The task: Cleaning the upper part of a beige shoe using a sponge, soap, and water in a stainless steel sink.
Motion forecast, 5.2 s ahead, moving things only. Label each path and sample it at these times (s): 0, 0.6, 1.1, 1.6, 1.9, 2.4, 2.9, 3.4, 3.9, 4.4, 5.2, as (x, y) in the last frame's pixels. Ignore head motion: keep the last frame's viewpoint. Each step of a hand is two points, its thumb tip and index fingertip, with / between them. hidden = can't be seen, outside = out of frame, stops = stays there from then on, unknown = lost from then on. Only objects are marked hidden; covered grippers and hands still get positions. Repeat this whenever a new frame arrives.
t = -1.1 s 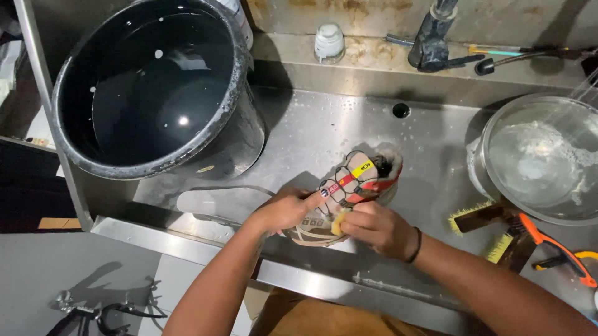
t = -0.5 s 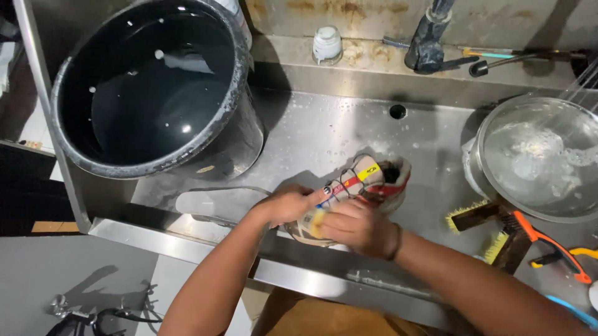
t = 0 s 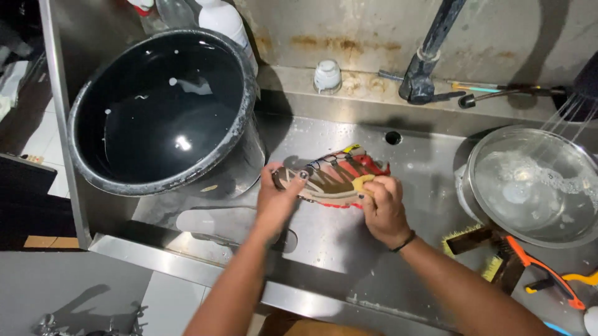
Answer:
beige and red sneaker: (332, 177) (342, 197) (344, 196) (344, 200) (345, 200) (342, 200) (342, 202) (338, 202) (333, 204) (332, 205) (341, 207)
small yellow sponge: (363, 184) (329, 189) (332, 211) (323, 199) (324, 195) (327, 209) (327, 211) (320, 197) (317, 212) (309, 200) (506, 173)
left hand: (304, 174)/(281, 166) (315, 182)/(306, 151) (310, 181)/(298, 157) (317, 185)/(306, 161) (315, 183)/(303, 160) (308, 182)/(296, 163) (306, 187)/(295, 167) (302, 186)/(288, 165) (291, 189)/(280, 170) (292, 191)/(281, 169) (301, 177)/(299, 160)
right hand: (366, 193)/(365, 185) (328, 200)/(323, 200) (335, 221)/(330, 220) (326, 210)/(319, 209) (326, 207)/(319, 207) (331, 215)/(323, 217) (329, 219)/(324, 220) (321, 206)/(316, 208) (322, 222)/(317, 223) (314, 210)/(304, 206) (518, 181)/(512, 173)

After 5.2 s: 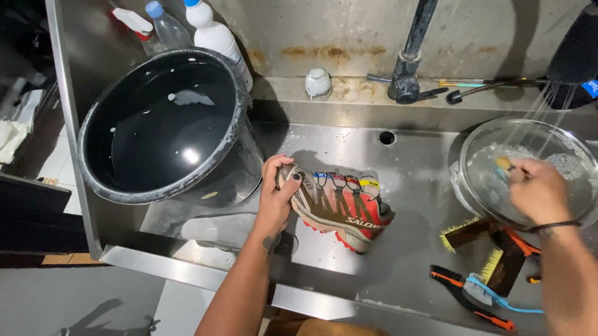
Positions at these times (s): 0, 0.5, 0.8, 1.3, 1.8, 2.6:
beige and red sneaker: (336, 207) (340, 199) (340, 196) (334, 194) (330, 202) (332, 200)
small yellow sponge: (503, 166) (341, 204) (324, 193) (335, 197) (354, 205) (329, 212)
left hand: (296, 181)/(293, 165) (299, 172)/(295, 162) (300, 176)/(293, 164) (294, 183)/(290, 171) (287, 191)/(280, 183) (284, 199)/(283, 189)
right hand: (515, 173)/(509, 166) (341, 216)/(341, 213) (327, 202)/(319, 200) (338, 210)/(331, 206) (355, 213)/(353, 214) (341, 224)/(324, 218)

